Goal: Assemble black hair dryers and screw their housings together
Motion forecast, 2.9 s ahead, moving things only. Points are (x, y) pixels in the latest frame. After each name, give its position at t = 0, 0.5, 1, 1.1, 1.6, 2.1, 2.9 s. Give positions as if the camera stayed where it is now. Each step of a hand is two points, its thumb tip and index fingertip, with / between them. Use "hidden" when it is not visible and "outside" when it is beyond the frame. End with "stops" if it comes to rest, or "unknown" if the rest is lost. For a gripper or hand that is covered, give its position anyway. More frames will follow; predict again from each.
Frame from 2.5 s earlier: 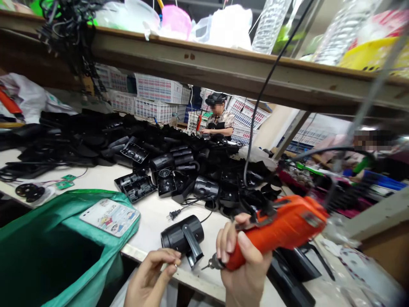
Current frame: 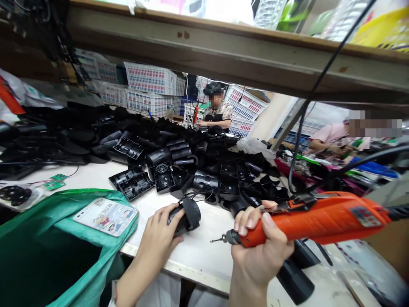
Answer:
orange electric screwdriver: (307, 220) (294, 217) (280, 206) (277, 205) (271, 201) (253, 196) (224, 185)
assembled black dryer with bracket: (183, 217) (183, 231) (188, 230) (187, 230) (187, 231) (186, 231) (185, 235)
small silver screw: (213, 241) (207, 239) (202, 225) (200, 224) (195, 220) hidden hidden
left hand: (175, 232)/(182, 211) (183, 241)/(170, 217) (187, 240)/(191, 216) (187, 239)/(191, 216) (187, 240)/(189, 215) stops
right hand: (263, 212)/(265, 205) (250, 209)/(253, 204) (240, 199)/(243, 195) (237, 197)/(241, 193) (232, 196)/(235, 191) (217, 194)/(220, 190) (195, 191)/(199, 192)

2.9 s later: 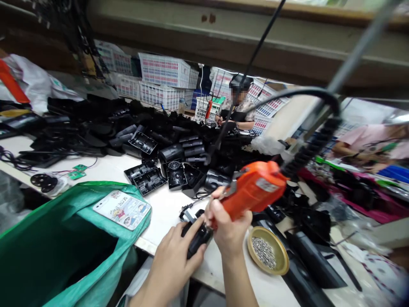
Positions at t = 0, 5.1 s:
orange electric screwdriver: (246, 194) (253, 167)
left hand: (199, 245)/(202, 219) (239, 149)/(242, 144)

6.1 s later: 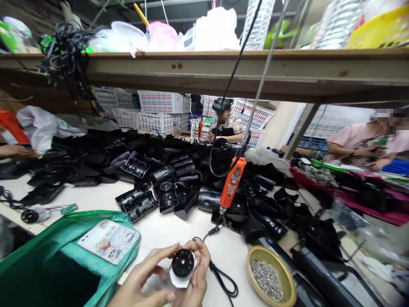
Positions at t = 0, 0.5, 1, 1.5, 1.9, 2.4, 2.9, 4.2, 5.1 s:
round motor assembly with circuit board and cord: (183, 266) (175, 254) (176, 247) (191, 245) (190, 245) (190, 245) (184, 249) (171, 262) (170, 248)
black housing half with honeycomb grille: (168, 195) (168, 195) (168, 195) (168, 195) (167, 202) (169, 231) (169, 243) (161, 249) (161, 244)
left hand: (172, 296)/(176, 248) (170, 268)/(167, 248) (172, 264)/(170, 245) (162, 201)/(154, 199) (161, 203)/(155, 208) (171, 231)/(164, 219) (162, 239)/(168, 231) (143, 258)/(174, 229) (158, 253)/(159, 228)
right hand: (204, 260)/(193, 244) (181, 270)/(187, 235) (182, 259)/(188, 236) (203, 249)/(200, 242) (200, 250)/(200, 243) (198, 249)/(199, 242) (188, 259)/(198, 246) (174, 273)/(188, 254) (186, 264)/(183, 250)

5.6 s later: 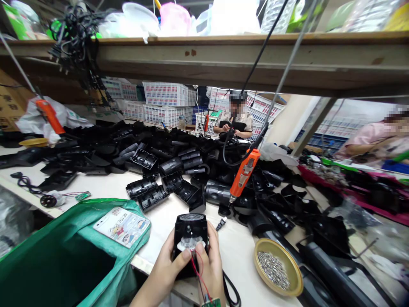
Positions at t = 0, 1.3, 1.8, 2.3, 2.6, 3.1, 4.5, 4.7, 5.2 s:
round motor assembly with circuit board and cord: (190, 240) (160, 210) (166, 214) (175, 222) (185, 232) (176, 222) (176, 228) (175, 230) (179, 240)
black housing half with honeycomb grille: (190, 239) (159, 213) (166, 218) (177, 227) (185, 235) (177, 227) (171, 226) (169, 228) (171, 231)
left hand: (190, 246)/(190, 224) (163, 210)/(151, 198) (172, 212)/(157, 198) (178, 223)/(171, 207) (182, 233)/(177, 210) (181, 240)/(167, 204) (185, 232)/(150, 206) (184, 231)/(147, 211) (187, 236)/(143, 219)

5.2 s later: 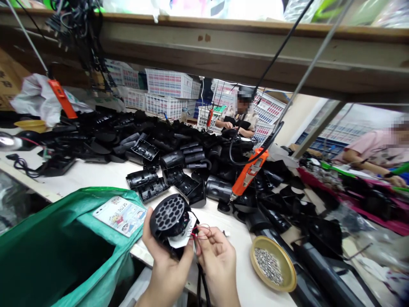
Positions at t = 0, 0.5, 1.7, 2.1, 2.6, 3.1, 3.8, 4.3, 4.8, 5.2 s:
round motor assembly with circuit board and cord: (180, 233) (172, 218) (177, 217) (174, 219) (172, 220) (176, 218) (177, 218) (174, 218) (175, 221) hidden
black housing half with honeycomb grille: (172, 224) (172, 218) (177, 218) (174, 219) (172, 221) (177, 219) (177, 219) (174, 222) (174, 226) (166, 230)
black curved housing half: (151, 189) (151, 189) (151, 189) (151, 189) (151, 189) (150, 186) (188, 215) (223, 241) (200, 232) (180, 227)
left hand: (188, 230)/(144, 211) (178, 225)/(161, 196) (186, 229)/(168, 203) (182, 228)/(165, 202) (179, 226)/(165, 207) (178, 227)/(166, 206) (179, 227)/(168, 204) (173, 224)/(164, 204) (156, 209)/(164, 199) (156, 219)/(161, 203)
right hand: (200, 231)/(193, 234) (190, 248)/(179, 238) (302, 238)/(300, 228) (254, 208)/(250, 203) (183, 194)/(182, 192) (160, 190)/(161, 184) (212, 228)/(217, 241) (223, 248)/(228, 229) (197, 233)/(216, 205) (179, 228)/(198, 202)

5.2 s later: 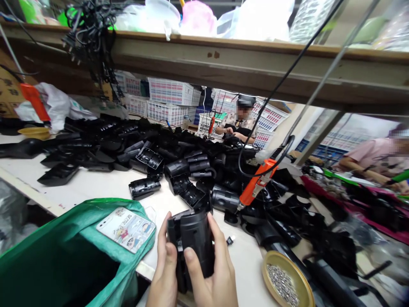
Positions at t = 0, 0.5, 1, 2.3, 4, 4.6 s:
black housing half with honeycomb grille: (176, 247) (179, 249) (181, 245) (186, 250) (192, 287) (216, 298)
black curved housing half: (196, 247) (201, 249) (199, 245) (206, 254) (236, 299) (220, 270)
left hand: (168, 236)/(168, 216) (174, 238)/(170, 215) (181, 233)/(168, 215) (182, 246)/(175, 214) (199, 258)/(198, 239) (198, 248)/(206, 258)
right hand: (191, 246)/(208, 216) (198, 247)/(211, 217) (199, 247)/(209, 217) (203, 258)/(214, 223) (252, 255)/(219, 255) (251, 279)/(234, 259)

